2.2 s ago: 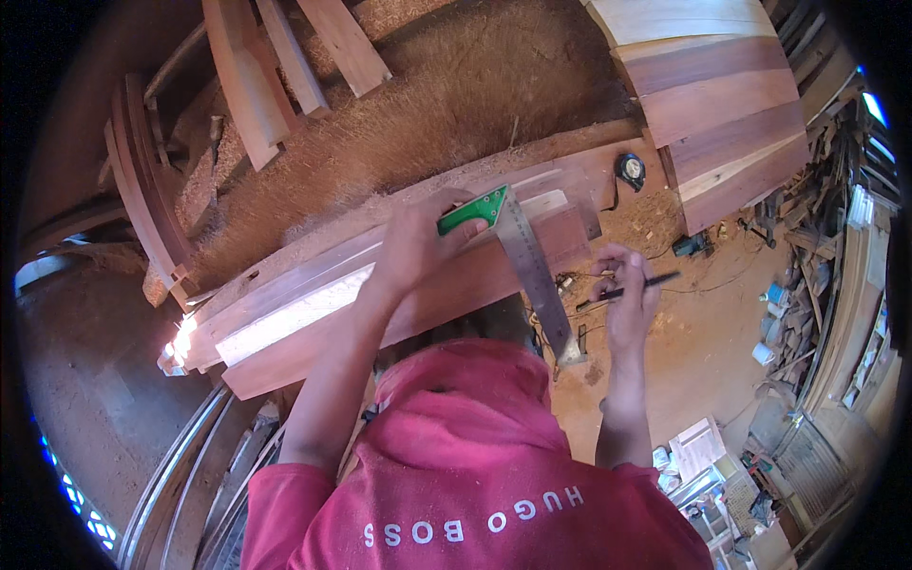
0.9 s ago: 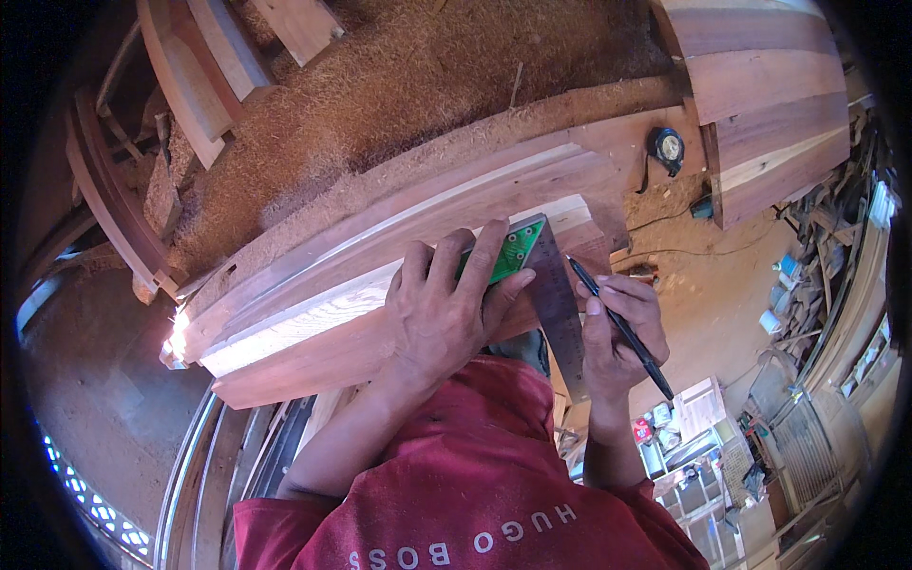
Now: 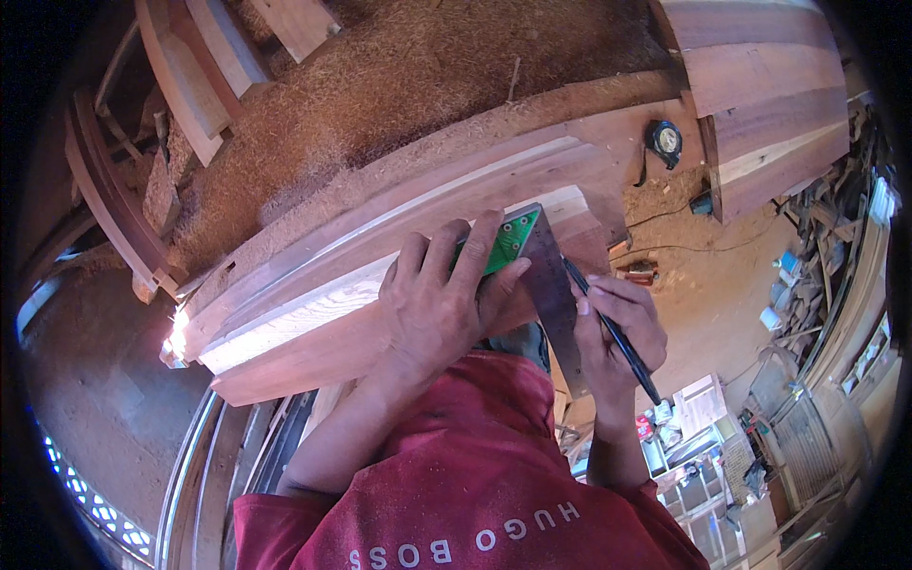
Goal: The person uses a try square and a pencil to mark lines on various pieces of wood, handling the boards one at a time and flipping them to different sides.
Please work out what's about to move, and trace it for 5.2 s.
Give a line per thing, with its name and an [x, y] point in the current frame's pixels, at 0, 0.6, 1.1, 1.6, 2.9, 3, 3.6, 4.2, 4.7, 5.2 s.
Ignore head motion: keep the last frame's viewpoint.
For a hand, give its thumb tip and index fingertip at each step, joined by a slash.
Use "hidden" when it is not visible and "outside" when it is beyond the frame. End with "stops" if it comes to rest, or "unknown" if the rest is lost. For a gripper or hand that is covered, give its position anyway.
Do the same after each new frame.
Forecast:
try square with green handle: [542, 256] [542, 258] [558, 251] [576, 245] [575, 243] [575, 244] [572, 245] [484, 168] [166, 422] [243, 396]
black pen: [611, 328] [627, 237] [696, 284] [681, 294] [645, 301] [646, 300] [656, 344] [632, 376] [406, 362] [286, 372]
wide reddish and pale wooden board: [379, 306] [379, 306] [379, 306] [379, 306] [379, 306] [379, 306] [379, 306] [379, 306] [379, 306] [299, 346]
left hand: [518, 267]/[496, 209] [518, 265]/[494, 210] [532, 260]/[508, 205] [548, 252]/[523, 194] [547, 253]/[522, 193] [547, 252]/[522, 193] [548, 248]/[519, 191] [461, 208]/[421, 182] [167, 405]/[176, 404] [262, 387]/[261, 390]
right hand: [581, 303]/[595, 295] [578, 257]/[583, 242] [676, 248]/[684, 237] [660, 262]/[671, 251] [613, 271]/[625, 260] [611, 269]/[624, 259] [626, 316]/[635, 309] [569, 332]/[586, 331] [384, 365]/[371, 359] [283, 373]/[261, 371]

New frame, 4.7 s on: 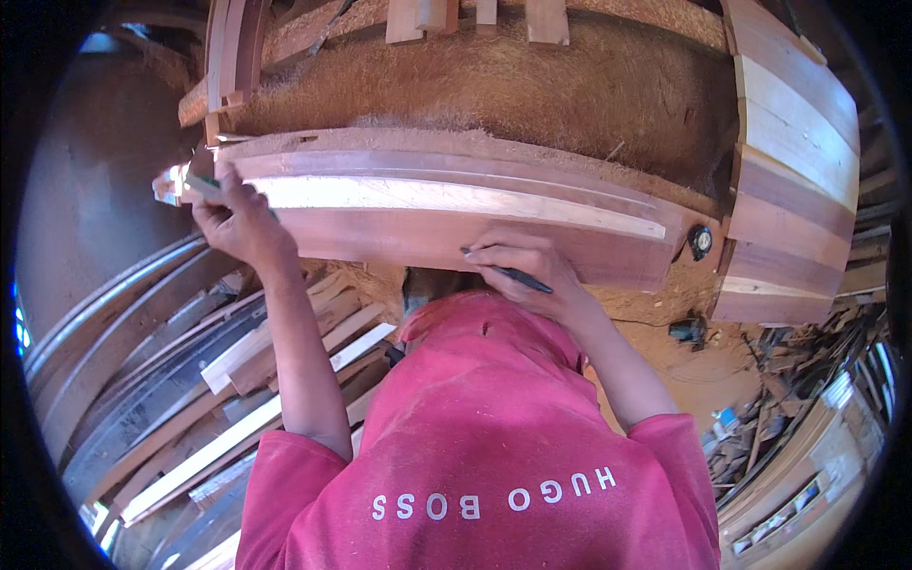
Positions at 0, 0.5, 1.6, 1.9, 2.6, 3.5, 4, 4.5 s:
try square with green handle: [202, 184] [293, 230] [292, 230] [290, 231] [288, 231] [293, 259] [304, 257] [308, 261]
black pen: [510, 272] [447, 204] [313, 168] [313, 168] [310, 168] [224, 196] [238, 206] [247, 225]
wide reddish and pale wooden board: [435, 221] [418, 215] [408, 217] stops
left hand: [226, 167]/[228, 179] [329, 229]/[319, 235] [350, 200]/[304, 182] [336, 198]/[300, 186] [329, 195]/[301, 188] [335, 193]/[307, 188] [338, 190]/[314, 186] [345, 190]/[321, 184]
right hand: [487, 267]/[480, 256] [432, 207]/[402, 195] [318, 195]/[316, 195] [316, 195]/[314, 195] [312, 196]/[311, 196] [224, 220]/[229, 213] [244, 229]/[242, 221] [248, 238]/[248, 230]

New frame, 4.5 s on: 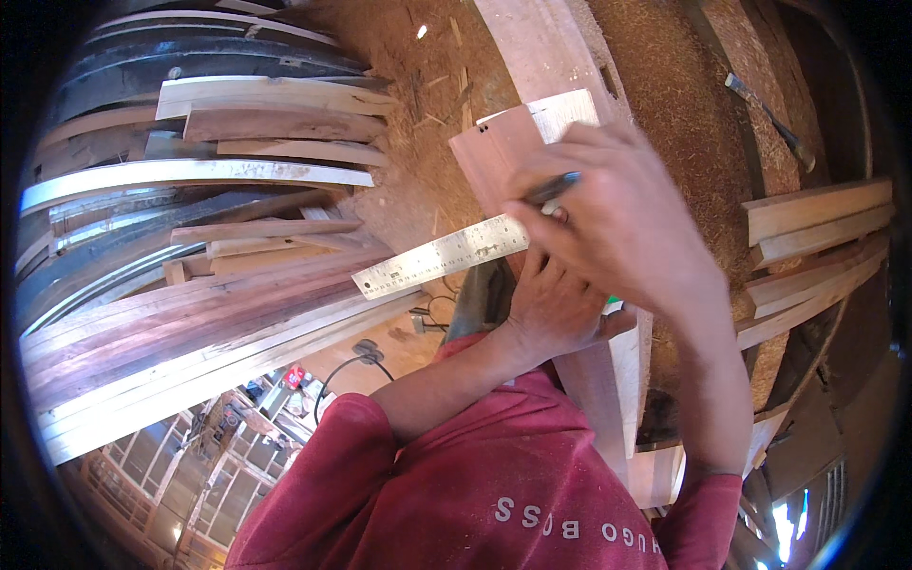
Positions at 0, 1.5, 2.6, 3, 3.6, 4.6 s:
try square with green handle: [492, 239] [508, 198] [502, 200] [452, 222] [441, 226] [749, 326]
black pen: [550, 190] [632, 214] [732, 156] [469, 143] [443, 154] [778, 398]
wide reddish and pale wooden board: [601, 351] [601, 351] [601, 351] [601, 351] [601, 351] [581, 264]
left hand: [627, 313]/[618, 249] [618, 270]/[613, 206] [619, 269]/[611, 205] [628, 285]/[616, 209] [631, 288]/[615, 214] [576, 378]/[620, 370]
right hand: [530, 209]/[540, 195] [600, 240]/[595, 229] [673, 159]/[663, 151] [444, 168]/[467, 152] [443, 175]/[466, 165] [763, 375]/[762, 361]

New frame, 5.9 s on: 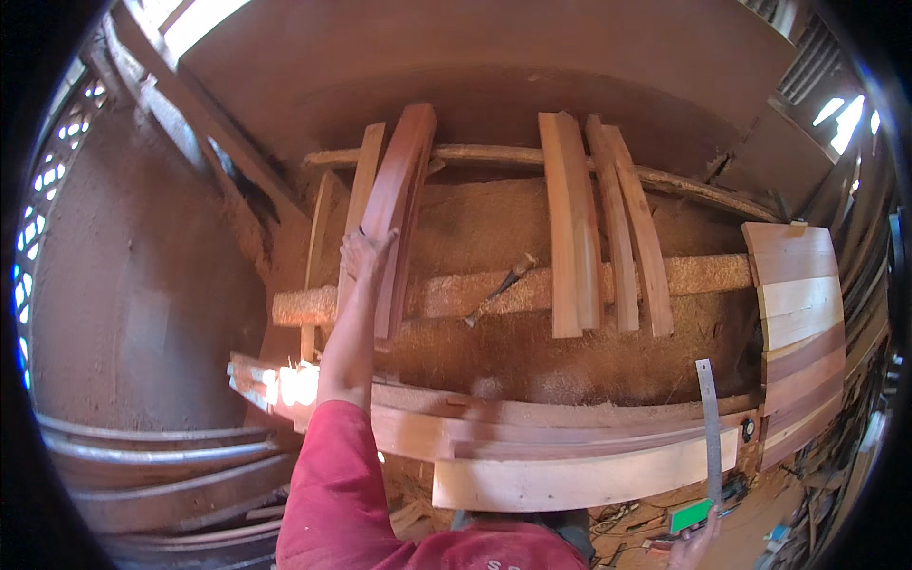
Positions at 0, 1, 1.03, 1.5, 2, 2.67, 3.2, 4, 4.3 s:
try square with green handle: [712, 463] [718, 472] [726, 474] [742, 488] [712, 471] [708, 456] [704, 451] stops
black pen: hidden [722, 522] [726, 528] [726, 535] [703, 504] [697, 485] stops
wide reddish and pale wooden board: [584, 480] [584, 480] [584, 480] [603, 450] [620, 439] [676, 474] stops
left hand: [397, 234]/[356, 227] [386, 274]/[365, 263] [394, 271]/[370, 258] [659, 429]/[649, 417] [663, 423]/[640, 421] [671, 499]/[702, 467] [669, 490]/[698, 460] stops
right hand: [713, 501]/[709, 497] [715, 517]/[713, 515] [718, 522]/[715, 520] [724, 525]/[719, 523] [705, 497]/[699, 491] [698, 478]/[689, 477] stops

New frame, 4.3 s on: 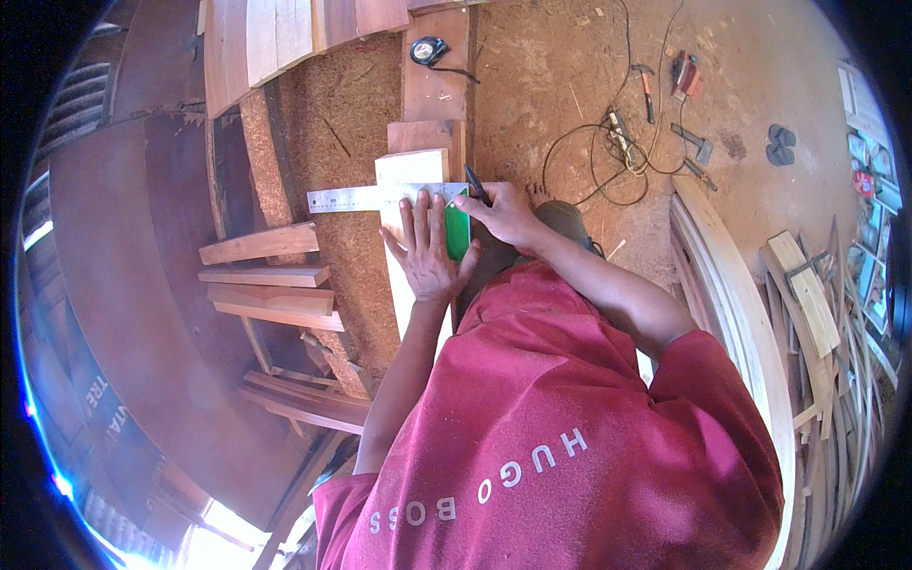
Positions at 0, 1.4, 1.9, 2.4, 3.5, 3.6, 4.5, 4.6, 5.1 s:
try square with green handle: [413, 194] [401, 193] [414, 196] [409, 173] [407, 171] [407, 171] [387, 174] [390, 173] [407, 170]
black pen: [476, 185] [441, 166] [534, 145] [546, 137] [510, 130] [508, 130] [372, 143] [369, 144] [482, 132]
left hand: [478, 241]/[435, 197] [481, 239]/[439, 196] [477, 245]/[437, 200] [470, 218]/[427, 173] stops
right hand: [455, 201]/[459, 212] [432, 177]/[437, 167] [522, 153]/[524, 146] [532, 145]/[535, 135] [496, 137]/[497, 129] [492, 137]/[493, 129] [364, 156]/[370, 152] [364, 157]/[371, 152] [470, 145]/[476, 140]

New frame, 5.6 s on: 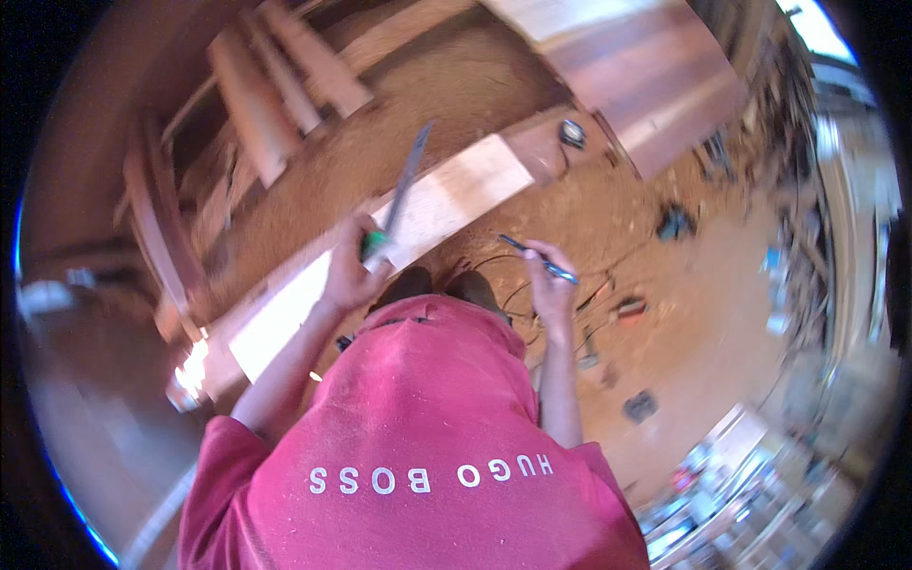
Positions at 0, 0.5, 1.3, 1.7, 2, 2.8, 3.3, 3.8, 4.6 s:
try square with green handle: [398, 199] [229, 330] [260, 366] [241, 342] [234, 332] [240, 337] [273, 319] [292, 303] [273, 318]
black pen: [540, 259] [393, 257] [420, 220] [410, 228] [402, 222] [395, 218] [387, 223] [350, 251] [353, 237]
wide reddish and pale wooden board: [388, 245] [388, 245] [388, 245] [388, 245] [388, 245] [388, 245] [388, 245] [318, 292] [313, 281]
left hand: [382, 259]/[374, 232] [236, 359]/[246, 358] [278, 367]/[292, 370] [246, 326]/[257, 334] [238, 307]/[246, 316] [263, 302]/[265, 312] [288, 341]/[293, 349] [311, 316]/[315, 329] [287, 326]/[297, 336]
right hand: [528, 253]/[529, 248] [383, 266]/[381, 256] [446, 261]/[404, 196] [445, 263]/[403, 206] [438, 257]/[399, 202] [433, 260]/[391, 201] [419, 258]/[388, 212] [375, 279]/[341, 240] [385, 260]/[342, 230]

